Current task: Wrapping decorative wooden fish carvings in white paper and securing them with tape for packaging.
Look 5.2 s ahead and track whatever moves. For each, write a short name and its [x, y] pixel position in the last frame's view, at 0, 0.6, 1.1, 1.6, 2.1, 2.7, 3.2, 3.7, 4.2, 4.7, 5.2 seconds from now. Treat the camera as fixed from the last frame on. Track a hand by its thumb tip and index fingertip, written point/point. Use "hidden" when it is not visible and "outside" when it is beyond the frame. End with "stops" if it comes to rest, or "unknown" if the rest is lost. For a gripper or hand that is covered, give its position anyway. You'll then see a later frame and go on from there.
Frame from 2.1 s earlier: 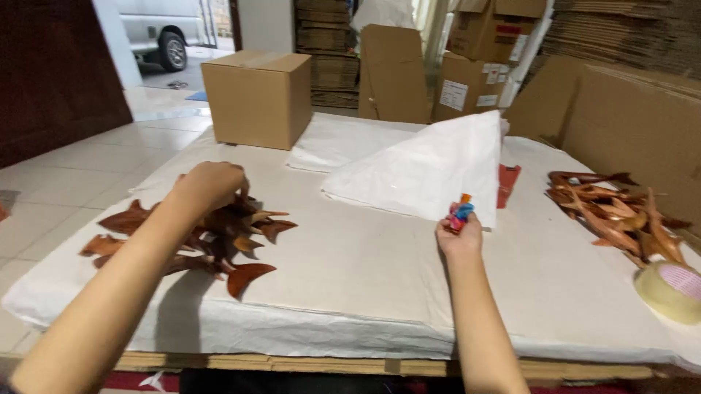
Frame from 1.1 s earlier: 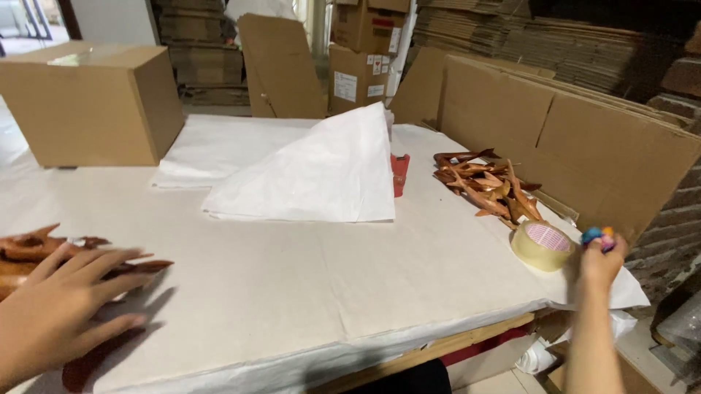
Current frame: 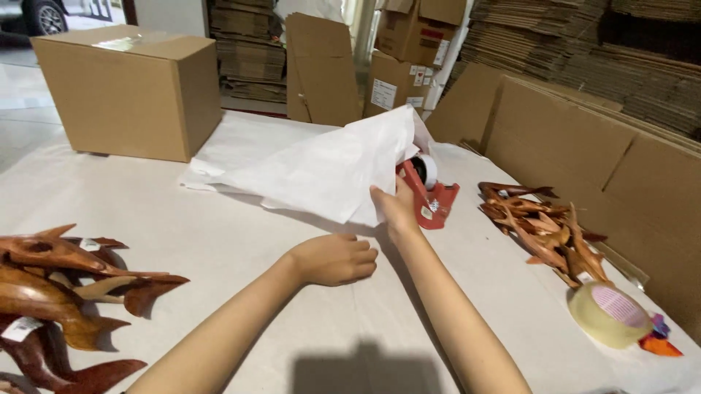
white wrapping paper sheet: [329, 170] [312, 108] [285, 120] [294, 149] [293, 142] [291, 123] [288, 133] [261, 128] [257, 93] [270, 171] [303, 281]
stack of white paper: [279, 159] [295, 164] [283, 172] [289, 166] stops
red tape dispenser: [429, 194] [429, 194] [429, 194] [429, 194] [429, 194] [429, 194] [420, 192] [424, 189] [417, 190] stops
left hand: [367, 273]/[362, 269] [299, 179]/[292, 136] [236, 156]/[215, 120] [291, 186]/[286, 177] [317, 178]/[291, 160] [264, 164]/[270, 184] [260, 169]/[273, 185] [216, 157]/[230, 162] [215, 68]/[223, 90] [222, 177]/[220, 196] [224, 309]/[244, 323]
right hand: [368, 185]/[380, 174] [370, 179]/[372, 173] [351, 200]/[363, 188] [312, 186]/[332, 178] [304, 192]/[298, 193] [404, 190]/[452, 173] [406, 195]/[433, 196] [416, 190]/[441, 195] [409, 199]/[442, 195] [495, 192]/[507, 179] [439, 304]/[426, 262]

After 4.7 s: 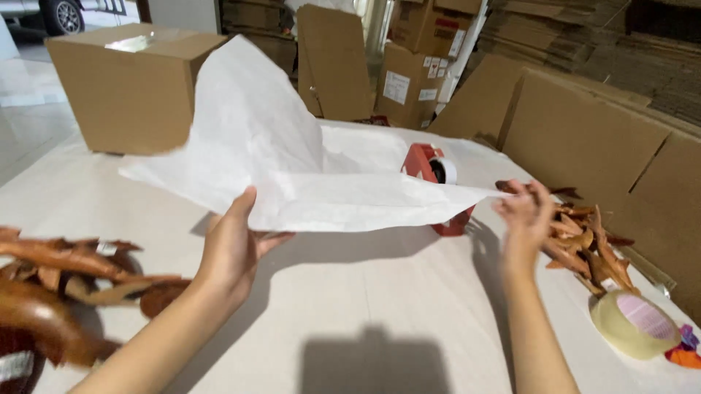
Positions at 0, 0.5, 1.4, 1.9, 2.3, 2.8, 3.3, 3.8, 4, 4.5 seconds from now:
white wrapping paper sheet: [296, 175] [328, 292] [332, 308] [327, 308] [339, 316] stops
brown wooden shark carving: hidden hidden outside outside outside outside outside [319, 392] [371, 329] [361, 284]
left hand: [252, 183]/[247, 200] [254, 314]/[272, 326] [301, 373]/[300, 317] [295, 378]/[288, 333] outside outside outside outside [340, 366]/[361, 366] [282, 288]/[280, 252]
right hand: [523, 197]/[535, 183] [467, 313]/[452, 269] [449, 351]/[436, 308] [361, 304]/[366, 275] [369, 305]/[368, 275] [370, 306]/[369, 276] [371, 306]/[369, 276] [408, 274]/[401, 257] [407, 283]/[409, 252] [394, 291]/[396, 268]

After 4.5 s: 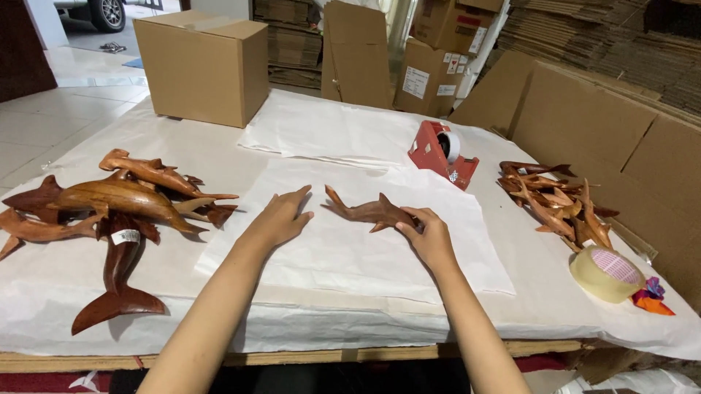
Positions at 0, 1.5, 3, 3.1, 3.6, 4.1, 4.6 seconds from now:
white wrapping paper sheet: [356, 232] [356, 232] [360, 219] [357, 217] [359, 221] [357, 209] [370, 221]
left hand: [310, 213]/[309, 189] [290, 322]/[302, 269] [372, 215]/[378, 199] [389, 231]/[388, 215] [388, 229]/[386, 222] [390, 221]/[388, 222] [377, 224]/[367, 214]
right hand: [399, 225]/[401, 209] [432, 323]/[432, 274] [431, 242]/[433, 238] [433, 242]/[433, 237] [405, 202]/[412, 172] [429, 198]/[425, 188] [429, 255]/[420, 247]

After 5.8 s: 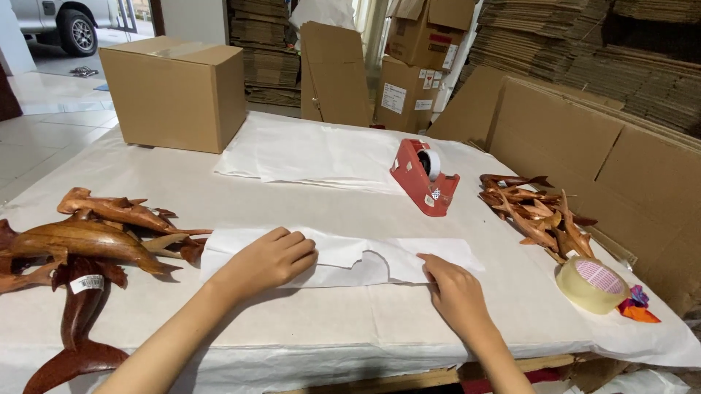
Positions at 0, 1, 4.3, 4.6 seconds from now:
white wrapping paper sheet: [345, 259] [358, 279] [365, 284] [363, 283]
left hand: [299, 248]/[308, 254] [306, 256]/[318, 238] [380, 267]/[360, 230] [374, 270]/[360, 228]
right hand: [435, 279]/[421, 263] [374, 287]/[357, 255] unknown

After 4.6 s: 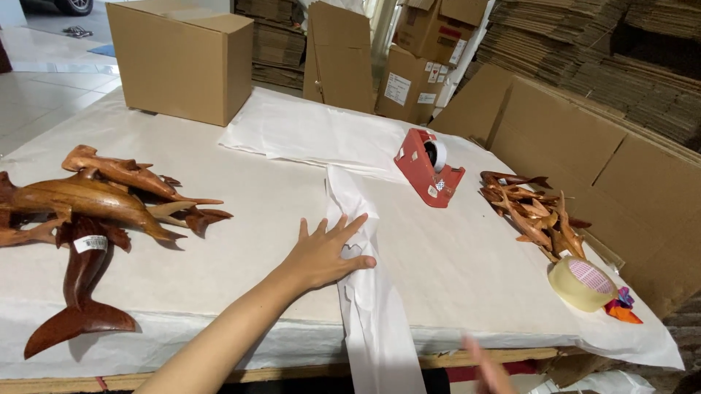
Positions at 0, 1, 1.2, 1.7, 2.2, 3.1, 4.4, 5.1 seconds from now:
white wrapping paper sheet: [365, 274] [368, 260] [364, 254] [359, 256] [361, 246] [366, 249] [376, 256] [380, 255]
left hand: [378, 261]/[364, 217] [365, 262]/[367, 220] [359, 258]/[363, 223] [362, 236]/[365, 235] [358, 237]/[356, 210] [373, 289]/[378, 251] [375, 295]/[384, 259] [376, 303]/[387, 265]
right hand: [466, 368]/[470, 333] [387, 257]/[382, 254] [377, 247]/[390, 237] [384, 261]/[364, 237] [369, 254]/[357, 236] [363, 205]/[361, 214] [379, 198]/[374, 195] [384, 186]/[384, 184]

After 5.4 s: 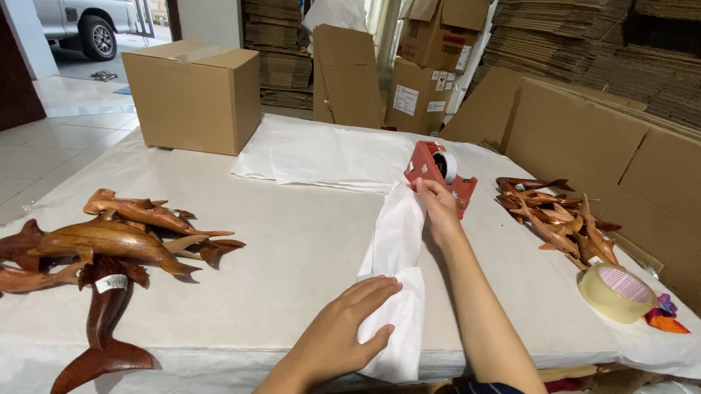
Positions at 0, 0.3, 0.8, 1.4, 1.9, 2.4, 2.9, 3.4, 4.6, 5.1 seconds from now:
white wrapping paper sheet: [394, 274] [400, 272] [396, 270] [398, 270] [399, 274] [396, 273] [397, 277] [397, 276] [401, 305] [404, 306]
left hand: [389, 327]/[399, 287] [394, 327]/[404, 287] [393, 324]/[403, 284] [394, 326]/[405, 287] [392, 327]/[404, 288] [392, 329]/[403, 288] [394, 326]/[404, 286] [396, 326]/[407, 286] [397, 325]/[406, 285] [398, 316]/[407, 280]
right hand: [415, 181]/[412, 188] [404, 173]/[412, 199] [386, 191]/[388, 193] [372, 196]/[390, 196] [393, 206]/[391, 206] [408, 170]/[407, 182] [404, 213]/[390, 225] [385, 234]/[392, 233] [404, 266]/[373, 244] [405, 276]/[377, 252]

